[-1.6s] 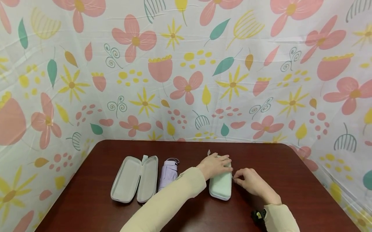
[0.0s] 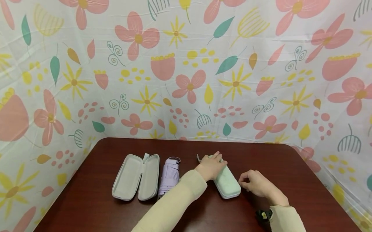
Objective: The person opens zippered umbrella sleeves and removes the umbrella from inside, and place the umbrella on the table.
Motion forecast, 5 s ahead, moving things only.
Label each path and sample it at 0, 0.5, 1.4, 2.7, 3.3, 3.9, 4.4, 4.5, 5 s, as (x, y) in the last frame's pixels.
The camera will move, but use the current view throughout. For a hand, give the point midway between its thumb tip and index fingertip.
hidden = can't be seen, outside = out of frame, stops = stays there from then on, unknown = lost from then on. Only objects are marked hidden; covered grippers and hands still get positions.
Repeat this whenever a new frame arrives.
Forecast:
left hand: (228, 168) (224, 169) (221, 172) (223, 174) stops
right hand: (246, 185) (249, 185) (251, 183) stops

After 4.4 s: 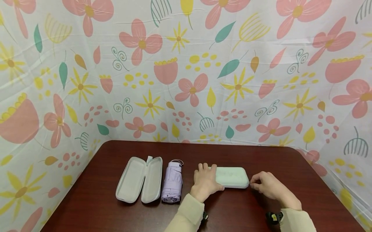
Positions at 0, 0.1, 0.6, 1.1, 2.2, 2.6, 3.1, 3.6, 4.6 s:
left hand: (225, 178) (225, 178) (226, 179) (226, 180) (222, 182) (222, 188) (223, 189) stops
right hand: (257, 187) (257, 187) (257, 188) (254, 187) (253, 184) (251, 184) (248, 184) (247, 185) (244, 188)

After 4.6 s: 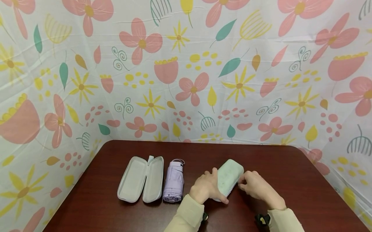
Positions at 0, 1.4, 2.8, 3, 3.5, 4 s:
right hand: (245, 187) (245, 188) (244, 190) (244, 191) (243, 192) (242, 180)

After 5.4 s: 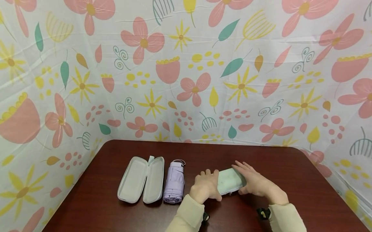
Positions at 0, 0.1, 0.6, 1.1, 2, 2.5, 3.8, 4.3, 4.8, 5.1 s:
left hand: (225, 187) (225, 186) (222, 180) (215, 173) (217, 169) (221, 171) (232, 172) (238, 171) stops
right hand: (242, 179) (242, 179) (242, 181) (241, 182) (240, 183) (239, 186) (240, 187) (247, 188) (251, 187) (247, 185)

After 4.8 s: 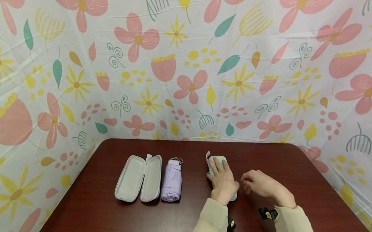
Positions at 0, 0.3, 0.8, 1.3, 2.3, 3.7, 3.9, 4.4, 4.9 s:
mint green zippered umbrella case: (221, 178) (222, 178) (222, 177) (222, 177) (219, 177) (211, 177) stops
left hand: (236, 170) (235, 169) (233, 166) (230, 163) (224, 160) (198, 162) (195, 163) (195, 169) (195, 169)
right hand: (248, 184) (244, 182) (239, 179) (236, 180) (237, 180) (236, 179) (236, 179) (235, 178) (232, 168)

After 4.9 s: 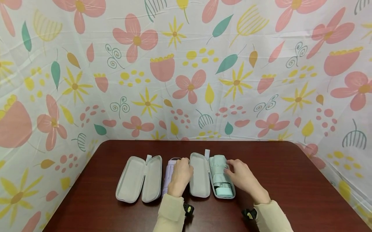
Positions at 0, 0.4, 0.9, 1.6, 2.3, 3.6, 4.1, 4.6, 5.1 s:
mint green folded umbrella: (221, 177) (221, 177) (220, 175) (218, 176) (219, 176) (241, 167) (249, 170) (252, 172) (251, 173)
right hand: (232, 166) (228, 164) (223, 166) (222, 166) (223, 165) (244, 153) (252, 157) (256, 159) (256, 161)

